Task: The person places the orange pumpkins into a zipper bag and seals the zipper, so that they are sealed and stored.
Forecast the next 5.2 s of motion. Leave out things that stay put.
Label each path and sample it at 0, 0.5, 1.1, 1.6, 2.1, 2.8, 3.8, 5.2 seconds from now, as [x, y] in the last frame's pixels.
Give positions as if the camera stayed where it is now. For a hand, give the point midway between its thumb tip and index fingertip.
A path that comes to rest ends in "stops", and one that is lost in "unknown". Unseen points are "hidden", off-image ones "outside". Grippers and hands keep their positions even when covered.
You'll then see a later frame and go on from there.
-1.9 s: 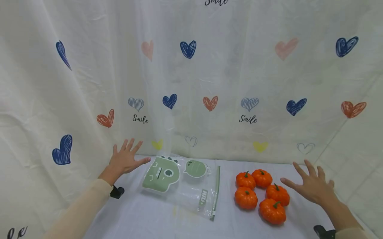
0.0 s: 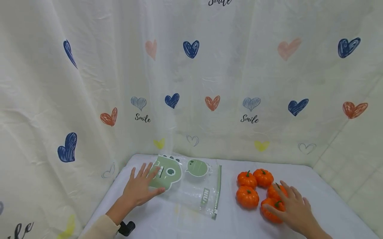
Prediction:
clear zipper bag with green dinosaur print: [184, 183] [184, 183] [184, 183] [184, 182] [184, 181] [185, 178] [189, 171] [196, 170]
small orange pumpkin: [247, 197] [247, 197] [247, 197] [246, 197] [238, 193] [235, 193] [233, 184] [217, 188]
left hand: [166, 178] [187, 185] [211, 188] [223, 199] [216, 205] [212, 203] [205, 194] [213, 186]
right hand: [275, 196] [260, 193] [250, 186] [248, 189] [242, 193] [237, 193] [237, 184] [222, 188]

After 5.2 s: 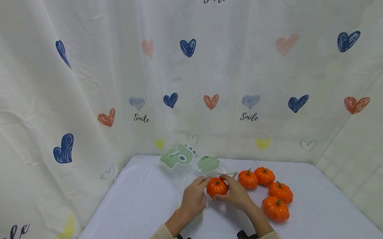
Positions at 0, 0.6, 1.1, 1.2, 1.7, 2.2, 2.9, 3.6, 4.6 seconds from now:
small orange pumpkin: [217, 188] [219, 189] [220, 189] [218, 189] [217, 187] [213, 185] [207, 182] stops
right hand: [222, 187] [225, 187] [225, 189] [225, 189] [225, 189] [224, 189] [227, 187] [260, 171] [284, 190]

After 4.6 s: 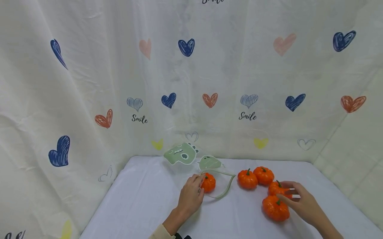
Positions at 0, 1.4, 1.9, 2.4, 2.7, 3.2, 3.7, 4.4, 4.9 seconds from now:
small orange pumpkin: [276, 208] [275, 209] [272, 204] [259, 188] [249, 179] [239, 176] [233, 183] [225, 186] [220, 188]
right hand: [284, 189] [284, 208] [282, 203] [267, 187] [256, 177] [246, 175] [240, 182] [231, 185] [227, 189]

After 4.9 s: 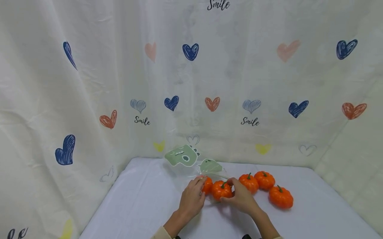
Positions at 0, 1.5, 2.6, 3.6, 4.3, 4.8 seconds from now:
small orange pumpkin: [221, 191] [212, 194] [205, 190] [203, 186] stops
right hand: [228, 192] [221, 196] [216, 197] [225, 192] [250, 179] [258, 181]

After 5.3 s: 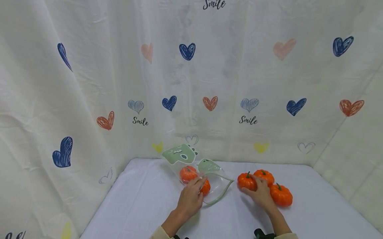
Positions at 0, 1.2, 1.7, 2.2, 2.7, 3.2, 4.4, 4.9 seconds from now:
small orange pumpkin: [247, 183] [247, 186] [248, 180] [247, 176] [239, 177] [229, 181] [217, 194] [214, 194]
right hand: [252, 182] [252, 185] [253, 180] [252, 177] [246, 177] [237, 180] [223, 194] [220, 194]

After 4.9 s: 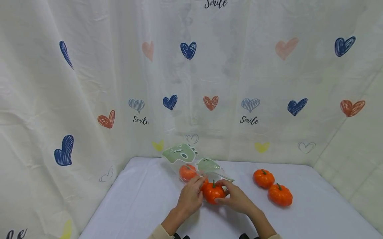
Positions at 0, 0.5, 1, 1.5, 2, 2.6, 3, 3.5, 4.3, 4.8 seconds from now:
small orange pumpkin: [214, 193] [210, 194] [207, 192] [204, 190] stops
right hand: [220, 193] [215, 195] [213, 192] [212, 190] [212, 193] [228, 186] [247, 177] [270, 174] [288, 181] [286, 189]

